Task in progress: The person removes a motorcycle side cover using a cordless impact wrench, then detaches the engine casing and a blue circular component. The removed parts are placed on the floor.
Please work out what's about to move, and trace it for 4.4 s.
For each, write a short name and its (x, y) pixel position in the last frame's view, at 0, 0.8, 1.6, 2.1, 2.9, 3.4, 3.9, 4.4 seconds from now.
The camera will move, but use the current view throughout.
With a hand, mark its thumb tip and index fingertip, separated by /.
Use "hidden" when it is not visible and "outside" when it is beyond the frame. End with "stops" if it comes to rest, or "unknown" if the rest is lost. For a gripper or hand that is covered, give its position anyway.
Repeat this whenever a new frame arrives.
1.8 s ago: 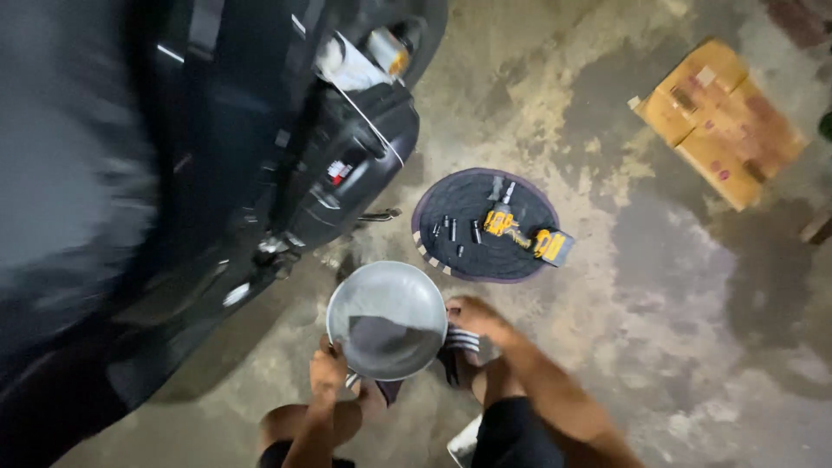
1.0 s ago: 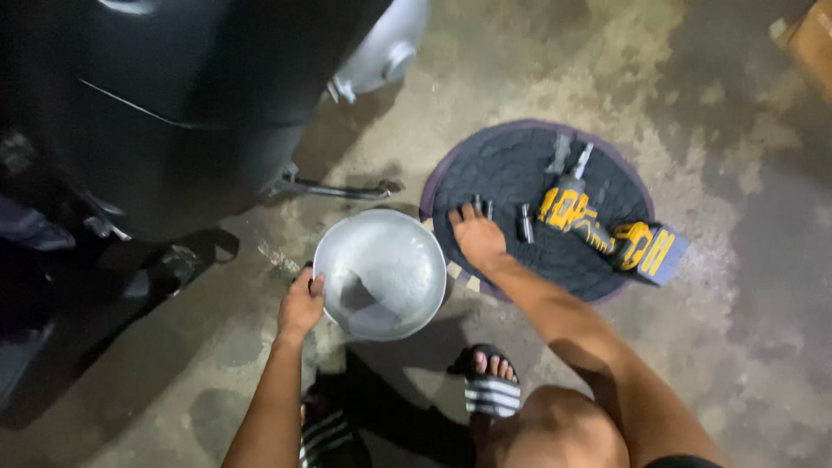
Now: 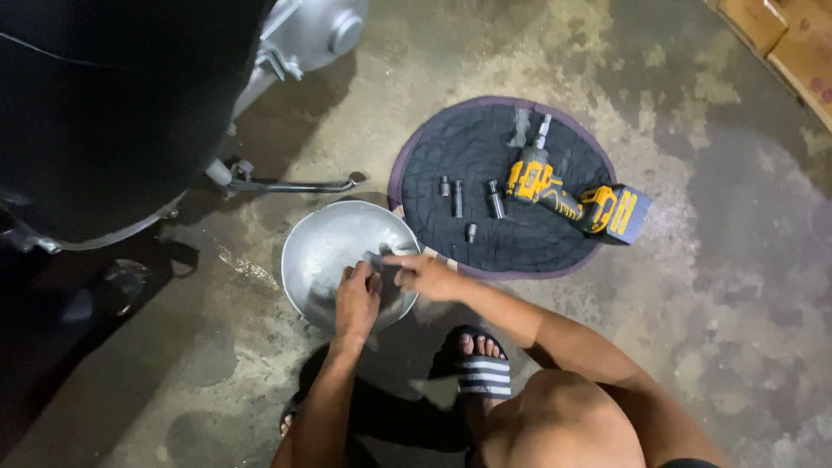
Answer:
yellow cordless impact wrench: (563, 198) (571, 197) (572, 229) (531, 271) (505, 271) (530, 254) (410, 277) (304, 287)
short metal socket: (445, 186) (445, 186) (419, 188) (380, 238) (387, 234) (392, 232) hidden hidden
small dark bolts: (374, 269) (361, 286) stops
left hand: (375, 279)/(368, 274) (454, 249)/(450, 244) (414, 177)/(409, 186) (333, 226)/(341, 249) (336, 252)/(355, 280) (315, 239)/(339, 253) (185, 281)/(225, 286) (143, 296)/(173, 279)
right hand: (403, 278)/(388, 262) (547, 214)/(567, 173) (547, 250)/(539, 229) (502, 320)/(491, 300) (483, 328)/(467, 310) (492, 310)/(471, 291) (385, 335)/(366, 311) (297, 327)/(281, 309)

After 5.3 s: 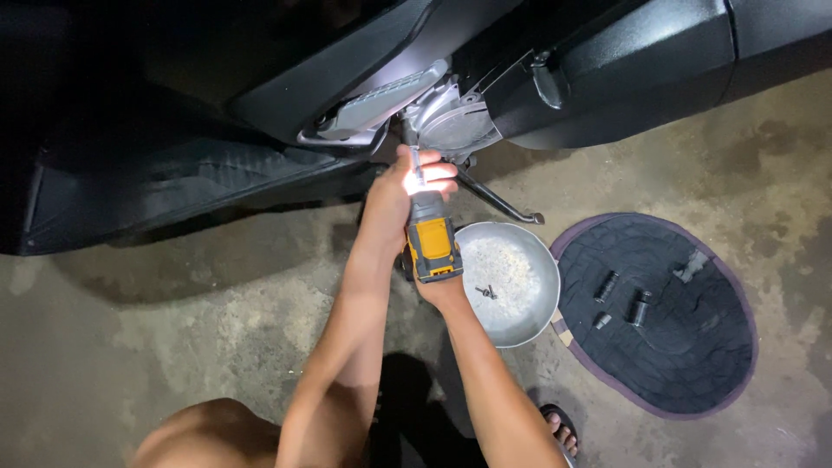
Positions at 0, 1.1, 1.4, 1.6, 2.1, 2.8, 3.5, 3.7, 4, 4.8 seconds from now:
yellow cordless impact wrench: (432, 239) (489, 232) (485, 229) (486, 229) (546, 267) (529, 267) (440, 228) (441, 229) (442, 232) (437, 241)
short metal socket: (410, 135) (480, 121) (474, 120) (474, 115) (479, 155) (460, 146) (419, 128) (418, 121) (419, 120) (413, 133)
left hand: (404, 149)/(434, 157) (454, 224)/(442, 205) (453, 224)/(435, 205) (454, 224)/(427, 209) (482, 297)/(489, 267) (460, 224)/(467, 206) (422, 142)/(437, 149) (417, 142)/(434, 148) (416, 138)/(442, 148) (419, 149)/(431, 166)
right hand: (418, 252)/(415, 235) (463, 232)/(467, 213) (458, 233)/(461, 218) (462, 233)/(466, 214) (544, 281)/(519, 251) (507, 281)/(501, 263) (422, 245)/(425, 227) (422, 242)/(424, 228) (423, 242)/(426, 226) (419, 249)/(427, 233)

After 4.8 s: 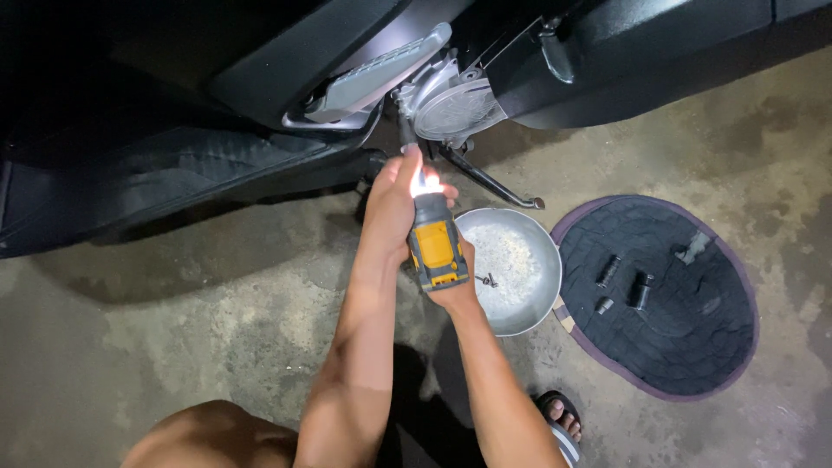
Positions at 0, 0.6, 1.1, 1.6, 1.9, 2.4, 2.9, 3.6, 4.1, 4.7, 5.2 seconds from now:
yellow cordless impact wrench: (435, 243) (443, 240) (440, 238) (437, 239) (437, 240) (434, 233) (436, 234) (442, 234) (462, 245) (462, 245) (453, 249)
short metal socket: (407, 130) (414, 149) (409, 149) (413, 147) (415, 149) (418, 140) (421, 142) (429, 133) (461, 150) (466, 151) (465, 157)
side kickstand with spring: (414, 168) (414, 168) (414, 168) (414, 168) (379, 169) (318, 218) (285, 232) stops
left hand: (412, 148)/(427, 166) (418, 165)/(429, 175) (408, 165)/(425, 171) (397, 173)/(424, 179) (391, 185)/(408, 203) (338, 256)/(326, 262) (420, 181)/(427, 185) (438, 166)/(443, 179) (473, 172)/(479, 180) (466, 172)/(481, 178) (473, 177)/(477, 190)
right hand: (417, 251)/(425, 234) (411, 255)/(423, 234) (409, 255)/(419, 233) (412, 249)/(415, 231) (412, 249)/(411, 238) (411, 241)/(412, 225) (410, 243)/(413, 226) (413, 243)/(424, 218) (440, 239)/(447, 221) (435, 246)/(441, 232) (437, 242)/(445, 224)

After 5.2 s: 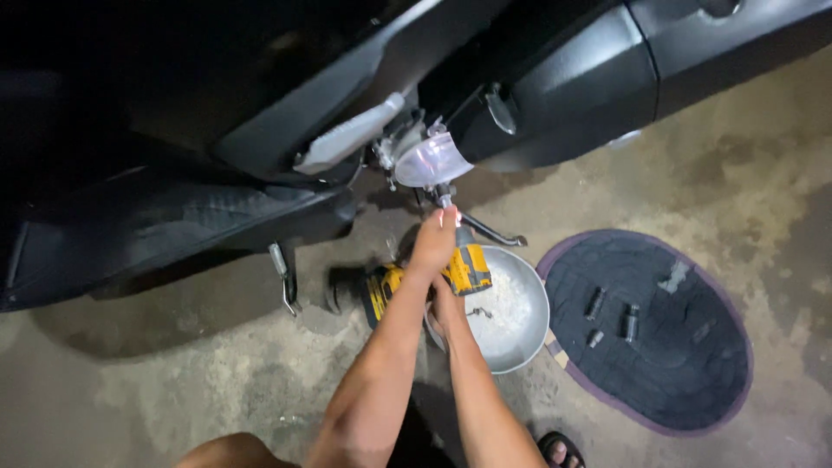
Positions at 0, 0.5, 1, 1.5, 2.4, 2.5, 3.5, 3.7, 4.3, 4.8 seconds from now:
yellow cordless impact wrench: (445, 276) (452, 274) (444, 276) (448, 273) (465, 265) (462, 263) (464, 264) (483, 275) (536, 252) (534, 249)
short metal socket: (442, 191) (450, 191) (447, 193) (439, 193) hidden hidden (462, 178) (487, 187) (549, 169) (544, 165)
left hand: (450, 207)/(457, 219) (452, 205)/(460, 216) (449, 206)/(457, 219) (447, 207)/(451, 217) (473, 192)/(479, 199) (471, 188)/(482, 195) (483, 191)/(481, 209) (507, 201)/(505, 213) (548, 178)/(553, 188) (544, 175)/(552, 189)
right hand: (428, 271)/(435, 255) (437, 270)/(447, 252) (433, 272)/(436, 260) (427, 280)/(431, 264) (451, 263)/(451, 265) (450, 264)/(451, 266) (453, 262)/(450, 269) (474, 274)/(473, 277) (533, 246)/(531, 241) (529, 243)/(529, 243)

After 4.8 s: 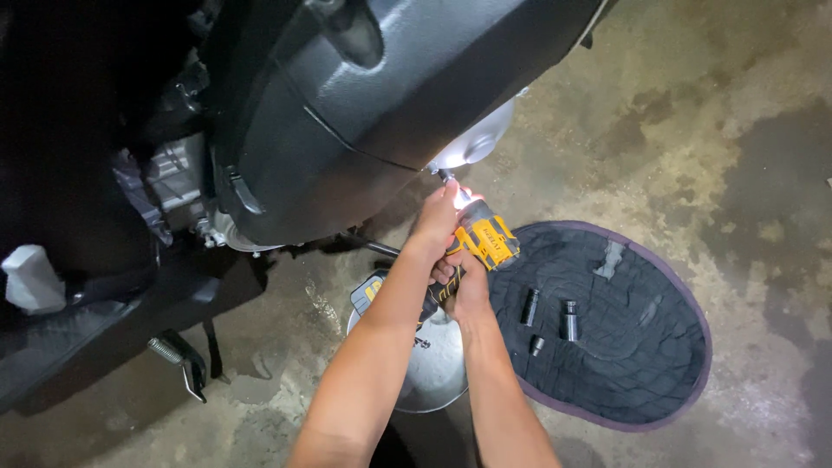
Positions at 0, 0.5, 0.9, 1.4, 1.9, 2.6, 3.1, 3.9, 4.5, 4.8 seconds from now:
yellow cordless impact wrench: (460, 260) (466, 265) (472, 277) (463, 331) (372, 244) (356, 240) (347, 240) (355, 243) (364, 264) (412, 251)
short metal socket: (445, 174) (446, 175) (451, 181) (423, 206) (316, 128) hidden hidden hidden hidden (367, 141)
black plastic air box cover: (383, 97) (383, 97) (383, 97) (383, 97) (307, 55) outside outside outside outside outside
left hand: (454, 182)/(468, 193) (463, 186)/(472, 196) (462, 197)/(467, 199) (264, 196)/(298, 213) (220, 94)/(262, 140) (233, 121)/(259, 155) (209, 133)/(240, 166) (226, 136)/(248, 166) (217, 138)/(239, 171) (216, 149)/(234, 184)
right hand: (451, 257)/(451, 257) (455, 257)/(454, 255) (463, 273)/(459, 264) (452, 326)/(445, 301) (357, 250)/(359, 232) (338, 253)/(339, 233) (333, 251)/(337, 234) (332, 251)/(338, 230) (347, 271)/(348, 247) (390, 252)/(390, 236)

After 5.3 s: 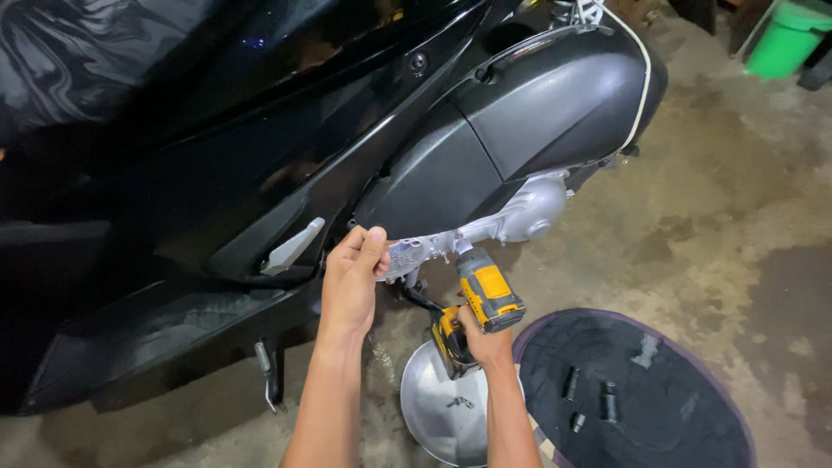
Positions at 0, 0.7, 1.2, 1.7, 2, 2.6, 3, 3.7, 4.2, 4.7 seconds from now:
yellow cordless impact wrench: (478, 309) (491, 304) (485, 314) (487, 312) (486, 315) (522, 298) (517, 291) (511, 293) (540, 293) (531, 275)
short metal socket: hidden hidden hidden hidden hidden (500, 200) (489, 193) (482, 194) (525, 192) (515, 174)
black plastic air box cover: (510, 133) (523, 137) (545, 134) (539, 136) (527, 133) (479, 135) (459, 139) (449, 140) (429, 141) (406, 154)
left hand: (379, 229)/(381, 252) (383, 228)/(388, 250) (403, 226)/(408, 247) (400, 226)/(404, 248) (390, 222)/(393, 244) (339, 232)/(347, 249) (314, 239)/(330, 242) (304, 235)/(316, 247) (281, 248)/(290, 265) (270, 265)/(287, 271)
right hand: (464, 310)/(465, 293) (477, 310)/(480, 288) (469, 309)/(472, 297) (470, 309)/(472, 303) (469, 312)/(470, 303) (505, 299)/(507, 281) (498, 290)/(499, 275) (492, 292)/(493, 283) (523, 292)/(526, 273) (515, 272)/(516, 254)

